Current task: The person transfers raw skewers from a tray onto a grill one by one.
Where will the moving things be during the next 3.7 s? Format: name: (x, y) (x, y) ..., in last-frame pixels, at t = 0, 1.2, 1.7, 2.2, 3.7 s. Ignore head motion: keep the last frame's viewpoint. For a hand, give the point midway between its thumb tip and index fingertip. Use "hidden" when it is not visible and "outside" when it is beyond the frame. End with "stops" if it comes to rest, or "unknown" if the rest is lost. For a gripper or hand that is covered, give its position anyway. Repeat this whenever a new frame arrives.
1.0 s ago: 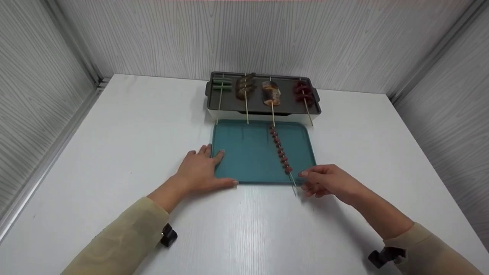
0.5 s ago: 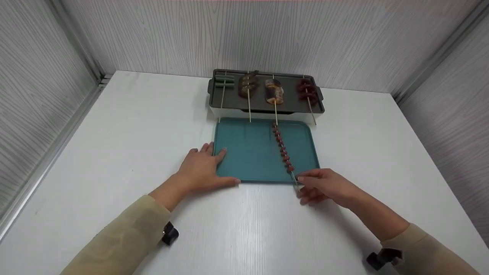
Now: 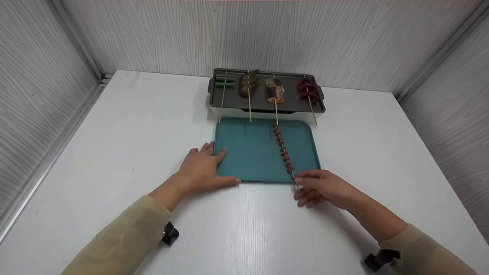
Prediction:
skewer of small red meat pieces: (283, 150) (290, 148) (307, 132) (309, 99) (294, 93)
right hand: (292, 176) (301, 177) (316, 167) (315, 129) (296, 115)

